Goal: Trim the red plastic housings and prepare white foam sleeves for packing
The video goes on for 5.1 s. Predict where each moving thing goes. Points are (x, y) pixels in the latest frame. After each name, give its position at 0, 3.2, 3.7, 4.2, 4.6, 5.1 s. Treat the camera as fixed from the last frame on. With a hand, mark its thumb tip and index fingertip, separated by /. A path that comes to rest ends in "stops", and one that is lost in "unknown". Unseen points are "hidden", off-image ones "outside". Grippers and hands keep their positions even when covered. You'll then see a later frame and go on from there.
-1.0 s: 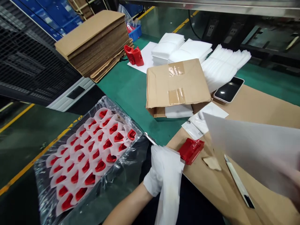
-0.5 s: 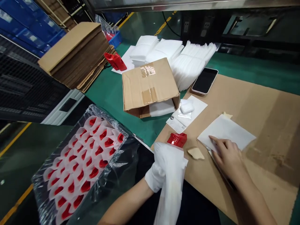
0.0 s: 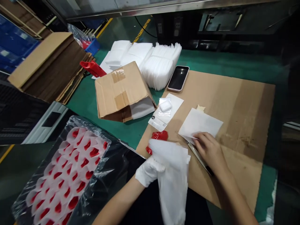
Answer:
white foam sleeve: (201, 127) (183, 147) (184, 148) (181, 155) (175, 162) (171, 170)
stack of clear plastic bags: hidden (176, 197) (179, 193) (176, 195) (173, 204) (170, 214)
right hand: (195, 139)/(192, 138) (182, 171)/(176, 168) (190, 167)/(188, 163) (185, 170)/(184, 167) (177, 179)/(177, 175) (169, 182)/(171, 180)

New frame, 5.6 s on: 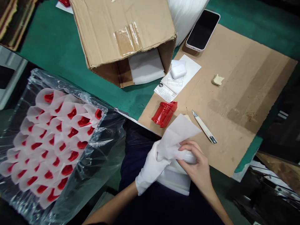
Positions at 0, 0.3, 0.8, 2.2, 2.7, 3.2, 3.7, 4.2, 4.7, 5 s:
white foam sleeve: (178, 136) (173, 134) (167, 131) (170, 131) (171, 129) (169, 122) (218, 98) (246, 105) (278, 89) (274, 91)
stack of clear plastic bags: (175, 175) (175, 175) (174, 171) (175, 173) (175, 174) (176, 176) (195, 168) (195, 115) (195, 86) (198, 86)
left hand: (173, 158)/(165, 142) (171, 160)/(165, 149) (166, 157)/(161, 145) (167, 159)/(162, 144) unknown
right hand: (178, 154)/(180, 151) (188, 148)/(188, 147) (190, 143)/(192, 146) (190, 146)/(189, 148) (191, 150)/(188, 153) (196, 149)/(187, 139) (232, 125)/(226, 120) (247, 118)/(242, 114) (267, 88)/(264, 89) (252, 96)/(251, 89)

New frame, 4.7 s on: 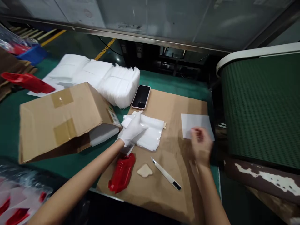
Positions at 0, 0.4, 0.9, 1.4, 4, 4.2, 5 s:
white foam sleeve: (197, 126) (200, 124) (172, 146) (155, 148) (142, 216) outside hidden
stack of clear plastic bags: (147, 131) (148, 132) (146, 135) (140, 131) (136, 130) stops
stack of clear plastic bags: hidden hidden hidden hidden (141, 172) (133, 180) outside
left hand: (148, 125)/(146, 112) (147, 127)/(149, 116) (143, 128)/(147, 120) (142, 123)/(145, 117) (123, 177)/(129, 164) (118, 173)/(124, 158) outside/(125, 203)
right hand: (190, 127)/(192, 126) (190, 130)/(189, 123) (172, 137)/(173, 144) (153, 136)/(156, 126) (139, 185)/(145, 184) (149, 208)/(152, 189) (131, 212)/(131, 210)

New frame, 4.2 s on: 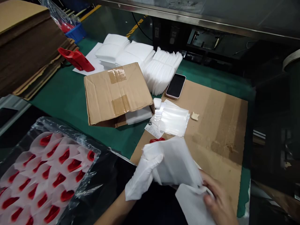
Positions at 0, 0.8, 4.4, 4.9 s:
white foam sleeve: (195, 205) hidden (205, 155) (204, 158)
stack of clear plastic bags: (173, 162) (163, 205) (180, 190) (178, 183)
left hand: (162, 153)/(160, 142) (160, 196)/(165, 180) (181, 186)/(179, 177) (179, 178)/(176, 168)
right hand: (195, 189)/(186, 175) (171, 188)/(165, 188) (190, 164)/(192, 164) (194, 169)/(191, 166)

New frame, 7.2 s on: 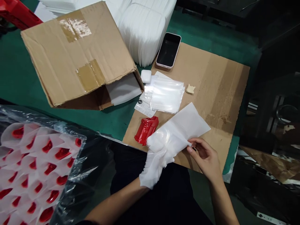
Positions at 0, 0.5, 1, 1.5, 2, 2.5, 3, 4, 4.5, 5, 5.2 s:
white foam sleeve: (189, 124) (188, 122) (187, 120) (188, 120) (187, 118) (187, 118) (186, 118) (189, 116) (187, 114) (189, 115) (190, 114)
left hand: (169, 146)/(168, 143) (171, 144)/(166, 136) (170, 143)/(168, 138) (168, 143)/(165, 137) (170, 142)/(166, 136) (169, 143)/(166, 136) (168, 143)/(166, 136) (170, 141)/(168, 134) (170, 140)/(171, 135) (171, 139)/(171, 134) (172, 139)/(174, 133)
right hand: (187, 146)/(188, 141) (184, 143)/(185, 140) (189, 144)/(188, 141) (192, 148)/(190, 143) (191, 145)/(191, 140) (191, 145)/(194, 141) (194, 142)/(198, 141) (193, 142)/(193, 139) (189, 139)/(192, 138) (187, 136)/(193, 134) (187, 135)/(193, 135)

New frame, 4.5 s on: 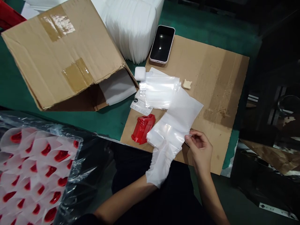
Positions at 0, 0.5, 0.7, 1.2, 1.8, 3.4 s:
white foam sleeve: (184, 110) (186, 111) (187, 110) (186, 111) (188, 106) (167, 146)
stack of clear plastic bags: (166, 134) (166, 134) (166, 134) (167, 137) (167, 135) (154, 187)
left hand: (168, 137)/(169, 132) (168, 137)/(169, 131) (170, 136)/(171, 130) (173, 136)/(170, 129) (172, 137)/(170, 128) (135, 177)/(139, 172)
right hand: (187, 135)/(190, 135) (184, 132)/(191, 130) (185, 132)/(191, 131) (186, 132)/(189, 134) (193, 136)/(192, 133) (162, 167)/(158, 166)

